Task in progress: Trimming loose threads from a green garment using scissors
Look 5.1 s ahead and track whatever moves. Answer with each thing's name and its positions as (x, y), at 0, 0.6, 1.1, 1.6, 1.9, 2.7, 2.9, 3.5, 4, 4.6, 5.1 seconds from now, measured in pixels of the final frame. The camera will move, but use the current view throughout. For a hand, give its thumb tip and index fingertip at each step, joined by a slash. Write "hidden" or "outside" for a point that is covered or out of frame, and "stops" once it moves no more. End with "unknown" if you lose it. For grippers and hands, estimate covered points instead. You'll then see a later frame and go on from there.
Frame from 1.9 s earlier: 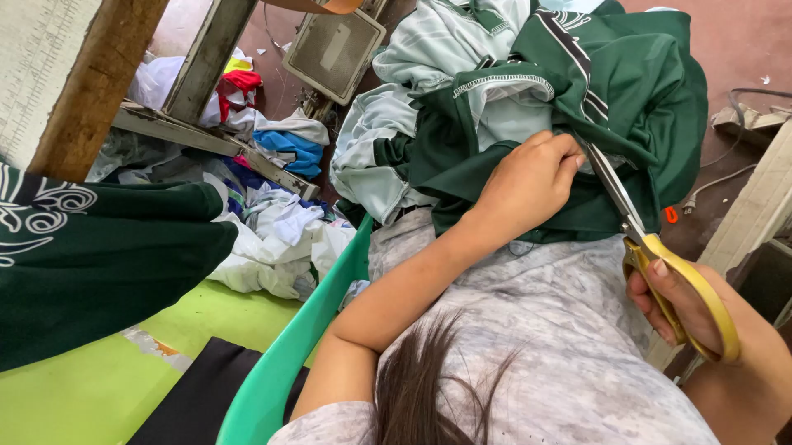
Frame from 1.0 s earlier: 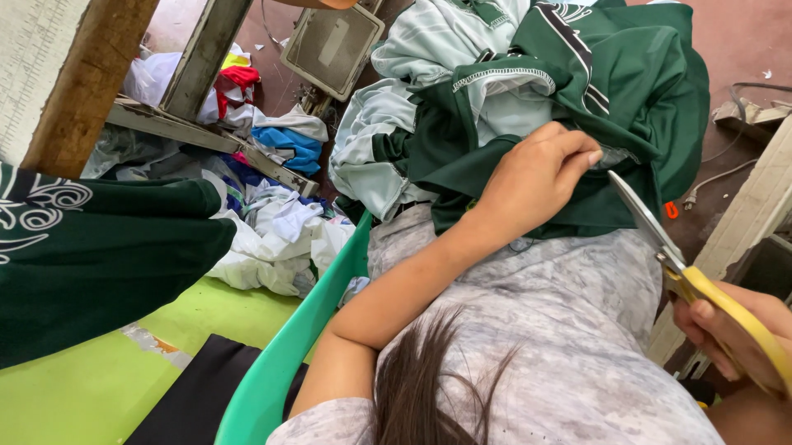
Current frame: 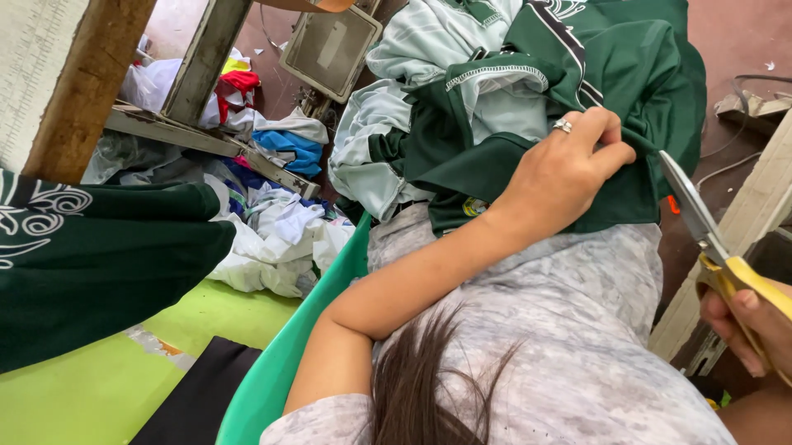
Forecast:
gold-handled scissors: (725, 265) (685, 252) (684, 244) (697, 247) (684, 245) (652, 254) (665, 244) (645, 236) (643, 235) (649, 249) (666, 230)
left hand: (595, 157)/(613, 158) (617, 150)/(603, 151) (615, 153)/(602, 154) (624, 278)/(641, 255) (548, 114)/(534, 105) (574, 116)/(562, 131) (575, 120)/(564, 134) (577, 127)/(569, 140) (580, 133)/(574, 143) (570, 129)/(565, 141) (601, 122)/(577, 97)
right hand: (741, 288)/(714, 311) (704, 272)/(671, 294) (700, 264)/(679, 295) (714, 265)/(687, 290) (706, 266)/(679, 289) (675, 290)/(648, 300) (703, 286)/(651, 285) (684, 274)/(625, 281) (678, 269)/(625, 278) (670, 283)/(640, 293) (689, 258)/(656, 273)

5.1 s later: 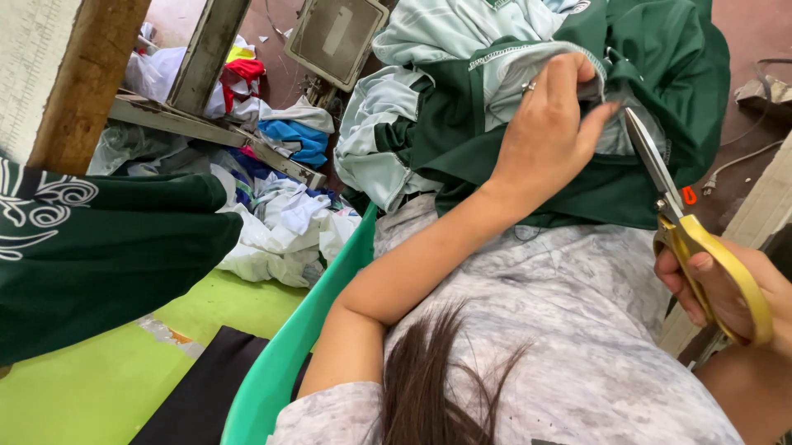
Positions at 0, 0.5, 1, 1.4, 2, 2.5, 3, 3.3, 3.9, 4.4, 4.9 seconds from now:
gold-handled scissors: (678, 222) (685, 210) (676, 211) (674, 216) (635, 231) (634, 220) (667, 213) (688, 217) (671, 212) (652, 210) (652, 210)
left hand: (613, 109)/(588, 83) (609, 134)/(612, 119) (597, 121)/(594, 121) (564, 91)/(559, 99) (569, 99)/(559, 109) (585, 112)/(571, 124) (575, 116)/(574, 104) (589, 132)/(595, 128) (588, 116)/(599, 98) (597, 136)/(597, 119) (596, 138)/(587, 116)
right hand: (701, 251)/(667, 266) (713, 240)/(664, 253) (704, 243)/(665, 259) (701, 251)/(661, 262) (701, 267)/(611, 278) (705, 247)/(613, 272) (746, 246)/(643, 266) (750, 260)/(657, 264) (613, 274)/(698, 230) (599, 266)/(671, 235) (601, 259)/(684, 249)

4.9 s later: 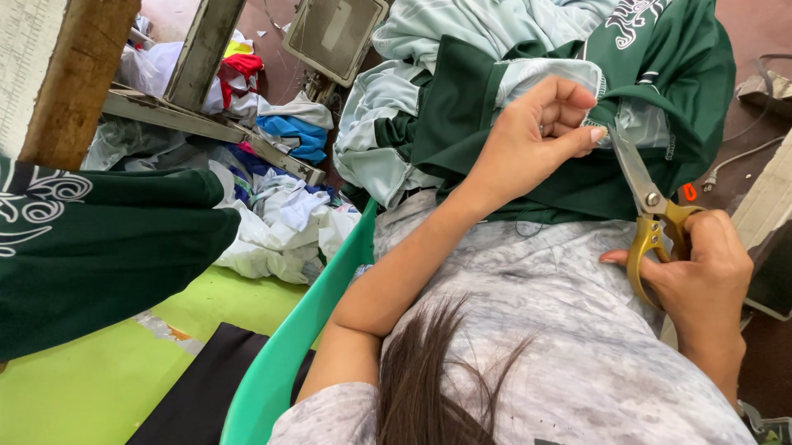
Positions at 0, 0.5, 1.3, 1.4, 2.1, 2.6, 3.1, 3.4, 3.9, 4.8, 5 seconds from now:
gold-handled scissors: (655, 208) (677, 211) (699, 221) (692, 222) (652, 202) (650, 200) (671, 205) (663, 204) (675, 191) (691, 186) (747, 181)
left hand: (600, 135)/(591, 112) (598, 129)/(593, 115) (451, 35)/(444, 23) (454, 40)/(451, 26) (592, 131)/(579, 105) (589, 137)/(580, 96) (582, 118)/(576, 116) (582, 112)/(585, 115) (574, 104)/(591, 91) (579, 106)/(583, 95) (527, 73)/(524, 65)
right hand: (603, 257)/(687, 248) (625, 251)/(698, 257) (644, 258)/(695, 252) (638, 258)/(692, 251) (601, 252)/(674, 239) (656, 236)/(682, 239) (631, 228)/(693, 243) (636, 229)/(704, 235) (672, 226)/(715, 221) (675, 225)/(727, 232) (717, 230)/(718, 219)

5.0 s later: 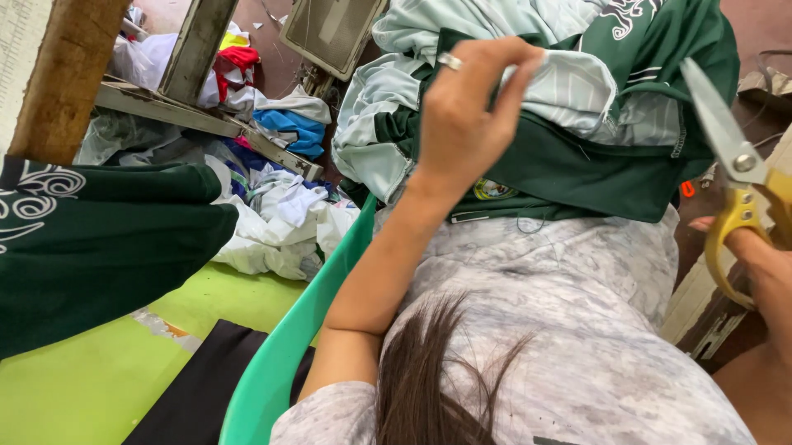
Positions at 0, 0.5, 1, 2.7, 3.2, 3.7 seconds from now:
gold-handled scissors: (749, 176) (755, 186) (766, 187) hidden hidden hidden
left hand: (533, 63)/(531, 55) (487, 65)/(481, 53) (593, 165)/(592, 157) (512, 92)/(504, 79) (544, 237)/(532, 230) (587, 176)/(576, 180)
right hand: (718, 225)/(718, 214) (701, 227)/(714, 228) (739, 228)/(723, 227) unknown

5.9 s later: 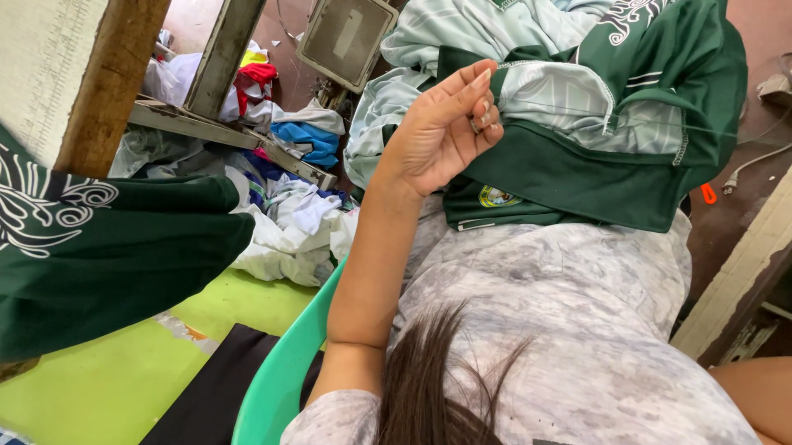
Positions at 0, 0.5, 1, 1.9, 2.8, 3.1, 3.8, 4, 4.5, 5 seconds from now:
green garment with white pattern: (596, 114) (596, 114) (598, 116) (623, 118) (616, 133) (639, 116) (627, 113) (623, 114) (616, 111) (610, 105)
left hand: (483, 83)/(493, 70) (450, 62)/(445, 59) (482, 85)/(434, 46) (500, 206)/(518, 199) (453, 236)/(543, 230) (498, 154)/(500, 193) (553, 206)/(571, 187) (620, 202)/(618, 237) (580, 74)/(556, 118) (553, 113)/(553, 97)

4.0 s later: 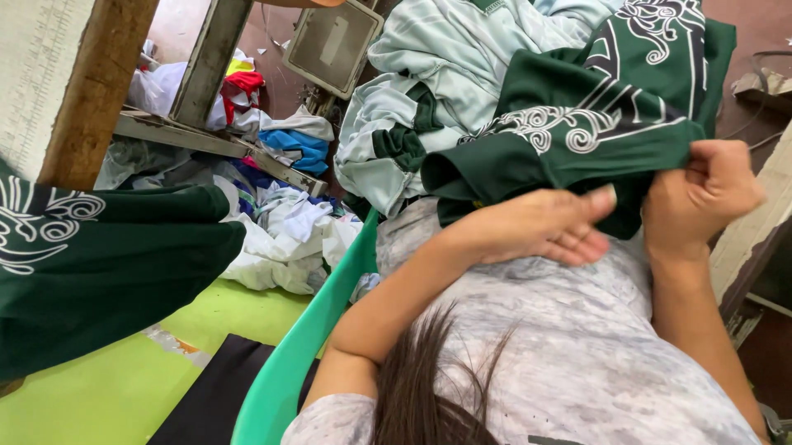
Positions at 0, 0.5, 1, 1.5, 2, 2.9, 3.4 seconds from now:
green garment with white pattern: (606, 114) (601, 110) (593, 104) (600, 103) stops
left hand: (607, 198)/(607, 233) (565, 74)/(543, 118) (539, 113)/(538, 98) (545, 119)/(539, 103) (576, 149)/(561, 129) (576, 160)/(576, 141) (558, 142)/(552, 144)
right hand: (682, 148)/(683, 154) (699, 133)/(681, 149) (652, 139)/(693, 122) (580, 169)/(570, 172) (630, 125)/(618, 123) (618, 128)/(614, 123) (635, 121)/(625, 109)

